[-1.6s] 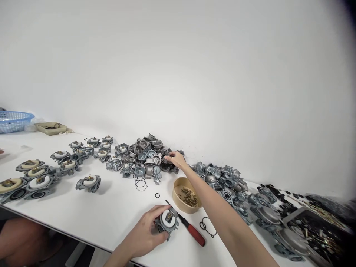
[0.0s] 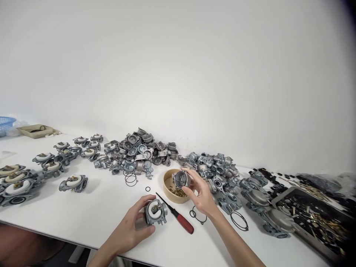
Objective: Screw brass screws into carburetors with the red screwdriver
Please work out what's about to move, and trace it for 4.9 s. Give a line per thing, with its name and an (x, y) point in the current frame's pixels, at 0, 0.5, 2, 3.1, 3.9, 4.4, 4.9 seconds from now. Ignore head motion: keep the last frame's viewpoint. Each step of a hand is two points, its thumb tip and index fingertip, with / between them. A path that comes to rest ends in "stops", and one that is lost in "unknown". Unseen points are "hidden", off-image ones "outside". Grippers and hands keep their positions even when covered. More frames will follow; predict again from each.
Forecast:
carburetor body with white float: (156, 212) (155, 212) (154, 217) (153, 218) (151, 222) (150, 225) (148, 219)
grey metal carburetor bowl cover: (181, 179) (172, 191) (171, 193) (159, 208) (155, 215) (153, 219) (151, 215)
left hand: (153, 225)/(155, 198) (155, 222)/(156, 201) (156, 225)/(157, 207) (157, 225)/(150, 206) (158, 228)/(150, 198) (153, 228)/(145, 201) (152, 220)/(143, 199)
right hand: (182, 185)/(180, 169) (177, 203)/(167, 185) (176, 207)/(164, 189) (171, 222)/(154, 208) (173, 190)/(166, 186) (187, 185)/(180, 189) (183, 193)/(179, 193)

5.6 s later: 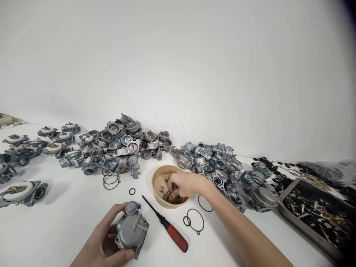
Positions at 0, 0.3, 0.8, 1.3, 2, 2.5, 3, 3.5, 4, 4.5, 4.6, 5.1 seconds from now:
carburetor body with white float: (128, 237) (128, 236) (128, 236) (129, 237) (126, 241) (125, 239) (124, 246) (128, 238) (125, 235) (124, 236) stops
grey metal carburetor bowl cover: (132, 229) (132, 229) (133, 229) (133, 230) (130, 234) (130, 231) (129, 235) (132, 226) (131, 222) stops
red-handled screwdriver: (167, 225) (167, 225) (167, 225) (167, 225) (167, 225) (167, 225) (167, 225) (167, 225) (167, 225) (167, 225) (167, 225) (167, 218)
brass screw: hidden (172, 189) (147, 221) (145, 224) (145, 229) (144, 221) hidden hidden hidden hidden hidden hidden
brass screw: hidden hidden hidden hidden hidden hidden hidden (158, 201) (139, 240) (133, 241) (140, 233) (143, 228)
left hand: (131, 242)/(127, 204) (131, 243)/(126, 205) (132, 245)/(128, 204) (132, 243)/(135, 203) (128, 251)/(131, 206) (136, 254)/(124, 207) outside/(129, 204) (137, 252)/(130, 210) (138, 255)/(127, 209) (139, 254)/(128, 210) (139, 253)/(128, 210) (133, 239)/(125, 213)
right hand: (177, 196)/(175, 197) (176, 189)/(173, 188) (155, 214)/(152, 223) (156, 214)/(160, 226) (152, 221)/(144, 230) (182, 191)/(175, 195) (179, 195)/(174, 196) (164, 198)/(161, 205) (143, 232)/(143, 246) (144, 242)/(143, 246) (152, 225)/(155, 234) (174, 219)/(173, 225)

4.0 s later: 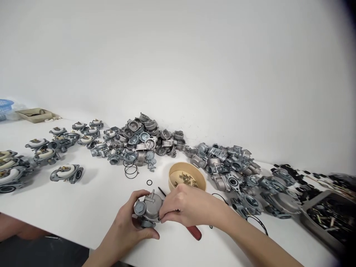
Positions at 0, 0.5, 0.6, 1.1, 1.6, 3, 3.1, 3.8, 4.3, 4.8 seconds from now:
red-handled screwdriver: (192, 229) (192, 229) (192, 229) (183, 208) (182, 193) (199, 188) (196, 187) (200, 188) (201, 190) (202, 190)
brass screw: (160, 220) (156, 219) (159, 216) (162, 212) (163, 211) (161, 214) (162, 214) hidden hidden hidden
left hand: (158, 233)/(147, 195) (159, 232)/(148, 196) (159, 231)/(148, 196) (154, 219)/(146, 198) stops
right hand: (164, 214)/(164, 225) (166, 221)/(165, 225) (173, 207)/(175, 216) (190, 208)/(190, 213) (190, 179)/(175, 178) (182, 185)/(163, 158) (175, 187)/(161, 164) (171, 196)/(163, 180) (175, 189)/(159, 184) (174, 192)/(159, 182)

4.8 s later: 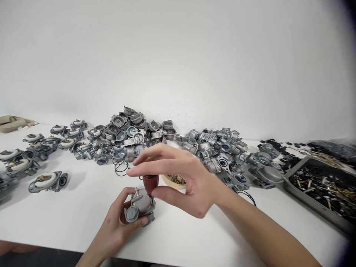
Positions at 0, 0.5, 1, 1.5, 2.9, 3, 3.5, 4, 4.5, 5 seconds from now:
grey metal carburetor bowl cover: (142, 202) (142, 202) (142, 202) (141, 201) (142, 201) (141, 201) (152, 208) (155, 210) (152, 215) (152, 215)
red-handled screwdriver: (151, 187) (154, 183) (153, 189) (153, 187) (158, 187) (160, 184) (195, 194) (185, 184) (184, 188) (184, 188)
left hand: (147, 211)/(140, 195) (146, 212)/(139, 194) (147, 211)/(140, 196) (146, 210)/(139, 193) (145, 211)/(139, 195) (145, 212)/(139, 193) (143, 221)/(148, 197) (145, 222)/(150, 196) (143, 223)/(148, 203) (143, 221)/(148, 201)
right hand: (149, 187)/(129, 179) (146, 193)/(138, 180) (150, 195)/(132, 187) (149, 191)/(131, 182) (149, 196)/(144, 182) (154, 193)/(154, 178) (207, 187)/(215, 185) (190, 188)/(193, 184) stops

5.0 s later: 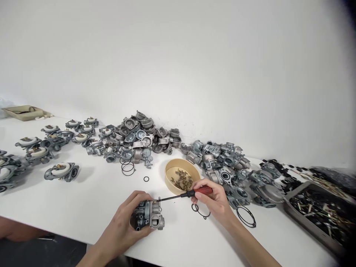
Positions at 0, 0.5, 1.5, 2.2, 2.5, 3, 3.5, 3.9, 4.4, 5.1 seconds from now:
right hand: (196, 192)/(195, 190) (196, 193)/(195, 190) (193, 193)/(191, 191) (196, 193)/(193, 192) (198, 185)/(195, 192) (197, 194)/(193, 193) (197, 192)/(194, 193) (197, 189)/(194, 194) (197, 194)/(193, 194) (198, 195)/(193, 195)

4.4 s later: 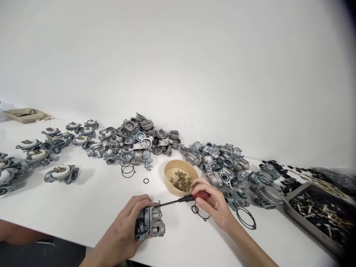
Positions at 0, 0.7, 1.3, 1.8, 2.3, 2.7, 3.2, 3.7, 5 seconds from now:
carburetor body with white float: (143, 223) (143, 223) (143, 224) (143, 224) (143, 224) (142, 221) (141, 222) (143, 230) (130, 204)
grey metal carburetor bowl cover: (157, 222) (157, 222) (157, 221) (157, 222) (156, 222) (156, 219) (155, 218) (157, 228) (141, 196)
red-handled screwdriver: (189, 198) (189, 199) (189, 198) (189, 202) (189, 201) (187, 197) (187, 200) (190, 210) (170, 200)
left hand: (150, 226)/(154, 207) (147, 226)/(154, 207) (148, 225)/(153, 207) (146, 224)/(154, 207) (145, 222)/(154, 207) (143, 223)/(153, 205) (145, 225)/(151, 205) (142, 229)/(157, 215) (144, 209)/(135, 187)
right hand: (196, 196)/(192, 196) (197, 197)/(193, 197) (196, 196)/(193, 196) (195, 195)/(192, 202) (194, 194)/(194, 202) (190, 199)/(187, 196) (190, 202)/(186, 201) (193, 205)/(193, 219) (169, 204)/(169, 198)

